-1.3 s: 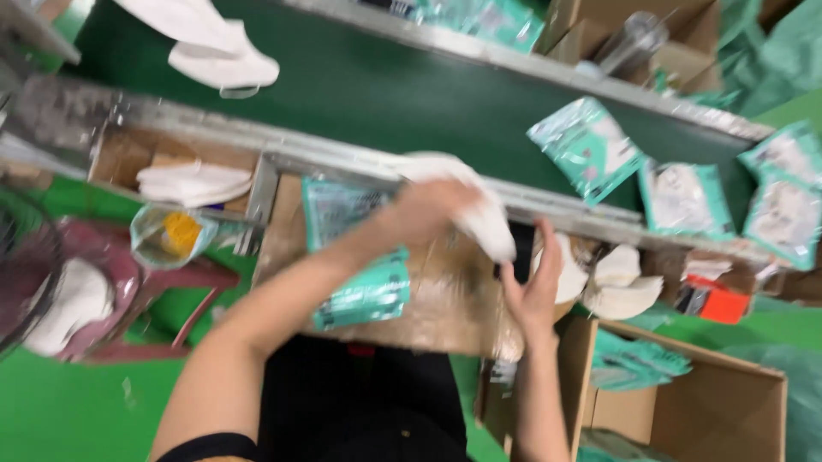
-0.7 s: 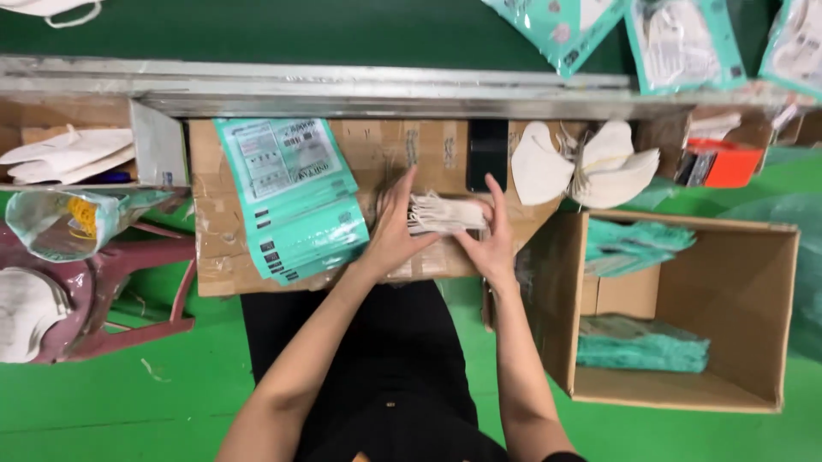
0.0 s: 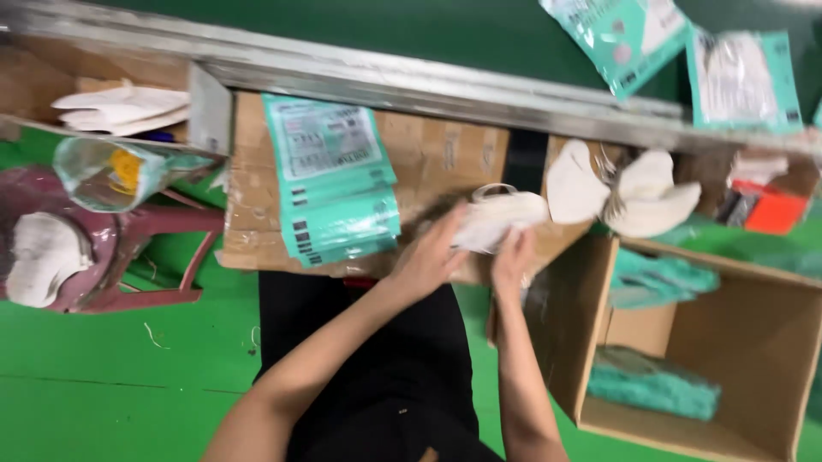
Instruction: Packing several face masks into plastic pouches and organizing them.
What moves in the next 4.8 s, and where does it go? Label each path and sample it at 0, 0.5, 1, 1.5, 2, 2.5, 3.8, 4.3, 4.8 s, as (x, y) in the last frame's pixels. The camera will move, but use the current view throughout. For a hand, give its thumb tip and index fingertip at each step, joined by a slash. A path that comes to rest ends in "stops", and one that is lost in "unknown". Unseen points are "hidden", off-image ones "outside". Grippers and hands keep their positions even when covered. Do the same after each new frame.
stack of white face masks: (498, 221) (448, 169) (411, 160) (410, 190) (470, 198) (521, 168) (454, 306) hidden hidden
teal plastic mask pouch: (326, 148) (326, 148) (319, 123) (353, 137) (473, 115) (503, 131) (449, 288) (536, 196) outside
left hand: (459, 241)/(455, 201) (345, 163)/(336, 162) (346, 158)/(351, 159) (374, 168)/(379, 157) (429, 206)/(409, 182) (501, 205)/(496, 189) (393, 274)/(389, 265) (436, 239)/(427, 205) (435, 312)/(444, 297)
right hand: (513, 227)/(514, 215) (479, 168)/(468, 151) (441, 149)/(430, 134) (427, 171)/(431, 158) (482, 194)/(495, 185) (514, 225)/(509, 214) (499, 249)/(498, 249) (565, 190)/(577, 191) (744, 113)/(770, 82)

